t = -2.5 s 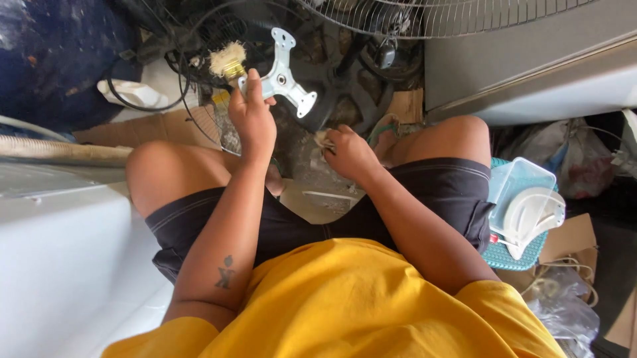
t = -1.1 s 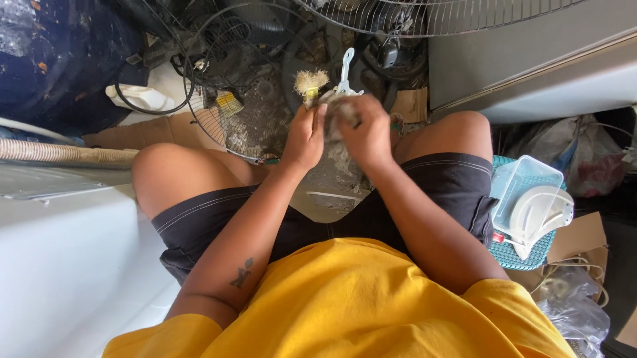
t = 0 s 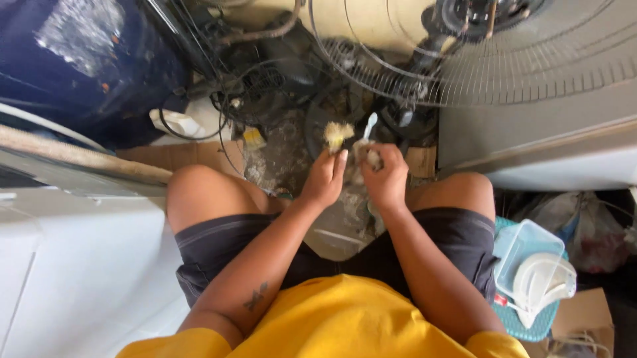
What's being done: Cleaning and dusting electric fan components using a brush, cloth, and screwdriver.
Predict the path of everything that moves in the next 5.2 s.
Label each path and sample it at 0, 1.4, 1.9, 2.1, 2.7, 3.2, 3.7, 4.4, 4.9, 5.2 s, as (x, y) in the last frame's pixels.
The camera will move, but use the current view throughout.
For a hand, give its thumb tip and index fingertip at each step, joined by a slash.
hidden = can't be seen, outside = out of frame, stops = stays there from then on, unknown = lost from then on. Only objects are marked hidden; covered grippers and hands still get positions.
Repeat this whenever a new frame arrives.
three-armed metal fan blade hub: (363, 142) (358, 149) (356, 150) (352, 149) (351, 152) (343, 153) (346, 156) (340, 159) (344, 149) (352, 149)
frayed paintbrush: (335, 142) (327, 152) (325, 152) (322, 151) (323, 156) (316, 152) (322, 158) (320, 159) (319, 151) (326, 153)
dirty beige cloth: (368, 161) (362, 170) (361, 170) (351, 171) (354, 169) (340, 176) (347, 175) (342, 175) (367, 170) (360, 162)
left hand: (345, 154)/(348, 164) (336, 160)/(340, 173) (340, 161)/(339, 178) (336, 160)/(336, 177) (338, 164)/(340, 179) (333, 163)/(331, 181) (337, 169)/(335, 185) (337, 171)/(333, 184) (332, 166)/(330, 173) (339, 166)/(336, 178)
right hand: (362, 162)/(364, 150) (355, 168)/(357, 159) (355, 168)/(357, 159) (351, 167)/(353, 159) (346, 173)/(351, 162) (337, 178)/(338, 165) (345, 180)/(349, 168) (341, 176)/(342, 168) (380, 157)/(384, 154) (363, 163)/(365, 150)

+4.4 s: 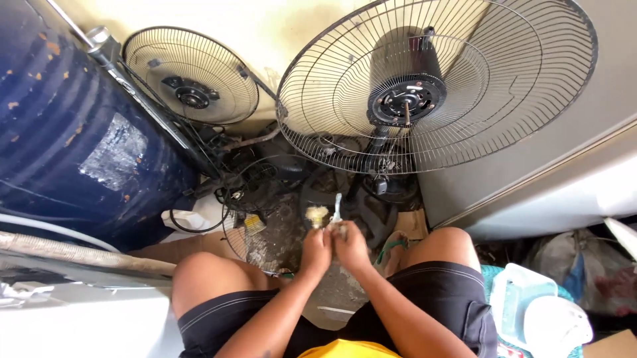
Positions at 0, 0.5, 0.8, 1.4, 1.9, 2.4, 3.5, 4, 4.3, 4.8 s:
three-armed metal fan blade hub: (335, 219) (338, 209) (344, 209) (335, 204) (332, 205) (292, 185) (300, 184) (317, 188) (325, 188) (334, 190)
frayed paintbrush: (317, 221) (317, 213) (322, 215) (305, 208) (305, 206) (266, 199) (273, 197) (290, 196) (298, 196) (307, 195)
dirty beige cloth: (340, 233) (361, 225) (353, 218) (356, 229) (369, 223) (335, 231) (342, 235) (421, 285) (470, 315) outside
left hand: (334, 229)/(333, 242) (329, 226)/(329, 232) (334, 225)/(334, 236) (319, 217)/(324, 224) (317, 214)/(322, 221) (274, 198)/(291, 200) (280, 200)/(297, 201) (296, 202)/(310, 199) (305, 201)/(319, 196) (312, 203)/(325, 199)
right hand: (339, 233)/(340, 226) (370, 213)/(374, 209) (356, 220)/(356, 208) (370, 209)/(364, 213) (376, 206)/(381, 201) (340, 225)/(346, 215) (348, 233)/(358, 217) unknown

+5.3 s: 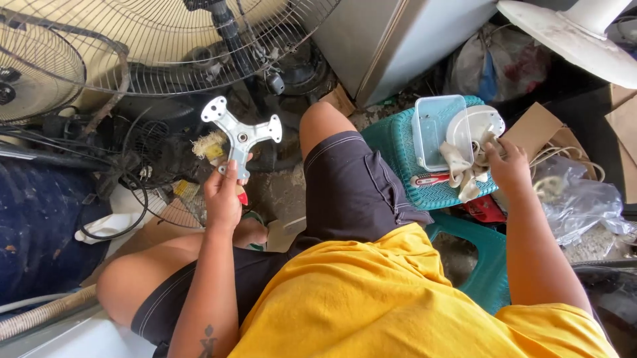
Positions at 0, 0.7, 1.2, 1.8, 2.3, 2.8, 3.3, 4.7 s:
three-armed metal fan blade hub: (242, 137) (250, 141) (275, 153) (276, 89) (274, 34) (263, 27) (259, 25) (272, 16)
frayed paintbrush: (215, 154) (223, 153) (238, 161) (90, 154) (63, 99) (64, 103) (63, 108) (66, 108)
dirty beige cloth: (470, 167) (469, 173) (474, 148) stops
large black pedestal fan with wire guard: (207, 12) (207, 12) (207, 12) (207, 12) outside outside outside outside
left hand: (234, 166)/(244, 157) (236, 168)/(248, 160) (259, 178)/(263, 184) (149, 142)/(112, 119) (133, 99)/(100, 81) (121, 94)/(108, 82) (121, 98)/(109, 89) (122, 96)/(112, 87)
right hand: (488, 147)/(499, 142) (479, 149)/(480, 139) (294, 159)/(290, 125) (274, 98)/(276, 80) (269, 39)/(274, 24) (258, 31)/(275, 17) (253, 29)/(274, 17) (273, 21)/(296, 9)

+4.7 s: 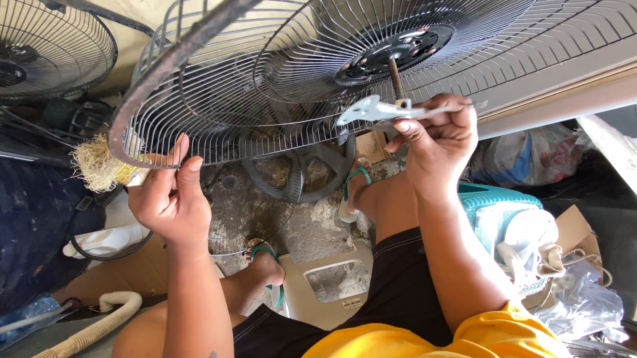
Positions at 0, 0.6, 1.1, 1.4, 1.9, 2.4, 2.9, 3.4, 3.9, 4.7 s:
three-armed metal fan blade hub: (403, 110) (402, 111) (405, 119) (407, 116) (406, 106) (404, 106) (415, 110) (408, 90) (424, 77) (400, 82)
frayed paintbrush: (123, 171) (126, 175) (130, 184) (138, 181) (139, 177) (136, 179) (125, 166) (123, 172) (121, 178) (117, 159)
large black pedestal fan with wire guard: (393, 55) (392, 54) (392, 62) (392, 61) (391, 52) (389, 55) (338, 97) (313, 140) (324, 116) (363, 68)
left hand: (197, 159)/(186, 147) (194, 158)/(181, 145) (199, 169)/(190, 160) (203, 168)/(193, 159) (204, 162)/(193, 150) (198, 163)/(190, 151) (198, 163)/(182, 152) (178, 160)/(161, 200) (185, 163)/(175, 165) (183, 156)/(177, 152)
right hand: (406, 119)/(434, 112) (403, 115)/(431, 98) (401, 123)/(432, 94) (404, 120)/(436, 89) (402, 113)/(421, 99) (405, 114)/(418, 91) (418, 129)/(440, 120) (430, 97)/(432, 96) (421, 84)/(440, 77) (392, 94)/(405, 74)

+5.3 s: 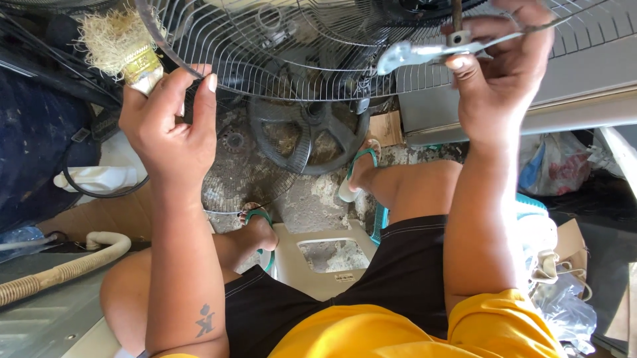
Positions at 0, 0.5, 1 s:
frayed paintbrush: (139, 66) (144, 68) (153, 89)
large black pedestal fan with wire guard: (428, 10) outside outside
left hand: (209, 81)/(204, 71) (212, 85)/(211, 78) (213, 100)/(211, 97)
right hand: (442, 53)/(509, 7) (454, 52)/outside (453, 61)/(476, 5)

